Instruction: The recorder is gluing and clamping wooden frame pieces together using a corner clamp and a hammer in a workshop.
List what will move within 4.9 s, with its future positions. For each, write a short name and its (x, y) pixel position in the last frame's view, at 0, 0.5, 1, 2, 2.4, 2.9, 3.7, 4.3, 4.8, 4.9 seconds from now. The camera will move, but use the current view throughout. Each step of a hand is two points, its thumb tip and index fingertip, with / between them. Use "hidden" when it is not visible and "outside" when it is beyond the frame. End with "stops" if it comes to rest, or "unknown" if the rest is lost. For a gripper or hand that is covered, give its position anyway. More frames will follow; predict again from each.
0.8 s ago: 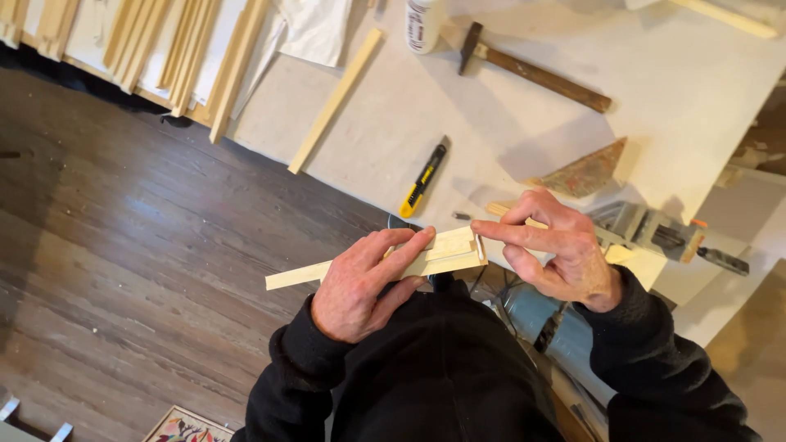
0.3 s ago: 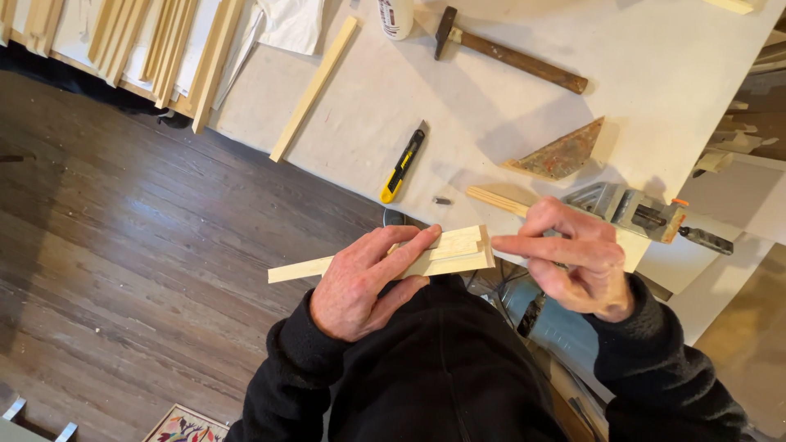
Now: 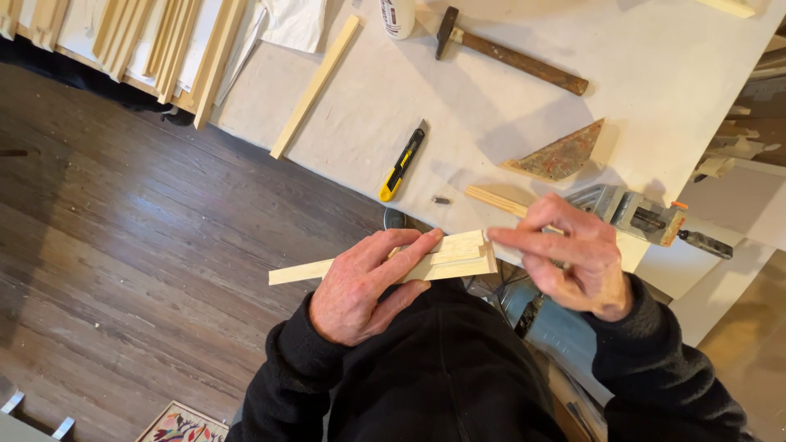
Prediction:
short mitred wooden frame piece: (386, 263) (391, 264) (384, 264) (372, 257) (380, 259) (391, 254) (408, 281) (439, 296) (394, 266) (379, 259)
left hand: (422, 286)/(436, 229) (425, 289)/(439, 232) (422, 285)/(436, 227) (419, 275)/(428, 216) (421, 279)/(432, 218) (421, 280)/(432, 219) (428, 292)/(440, 232) (430, 293)/(444, 239) (377, 281)/(392, 235) (367, 276)/(381, 230)
right hand: (522, 244)/(496, 225) (528, 249)/(504, 234) (550, 276)/(516, 267) (519, 289)/(487, 244) (537, 280)/(506, 229) (559, 292)/(513, 265) (558, 287)/(511, 240) (567, 293)/(525, 249) (446, 254)/(451, 236) (439, 247)/(449, 231)

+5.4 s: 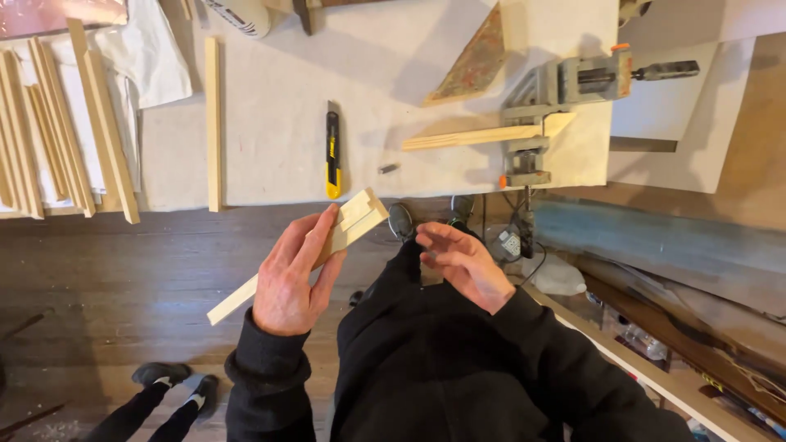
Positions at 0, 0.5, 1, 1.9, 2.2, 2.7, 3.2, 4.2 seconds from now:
short mitred wooden frame piece: (298, 258) (508, 164) (637, 80) (622, 57) (595, 69) (610, 47) stops
long wooden frame strip: hidden hidden hidden (610, 29) (602, 28) (600, 23) (560, 28) (558, 37)
paint-stained triangular plate: (473, 65) (473, 65) (473, 65) (473, 65) (473, 65) (540, 36) (556, 59) (558, 74)
left hand: (338, 255)/(331, 209) (448, 211)/(444, 161) (549, 164)/(562, 111) (570, 128)/(586, 101) (562, 129)/(551, 114) (516, 64)/(513, 29) (532, 76)/(532, 47) (535, 89)/(536, 62)
right hand: (437, 262)/(426, 234) (545, 198)/(537, 170) (634, 166)/(621, 146) (612, 31)/outside (599, 19)/outside (597, 16)/outside (569, 34)/outside (566, 39)/(575, 4)

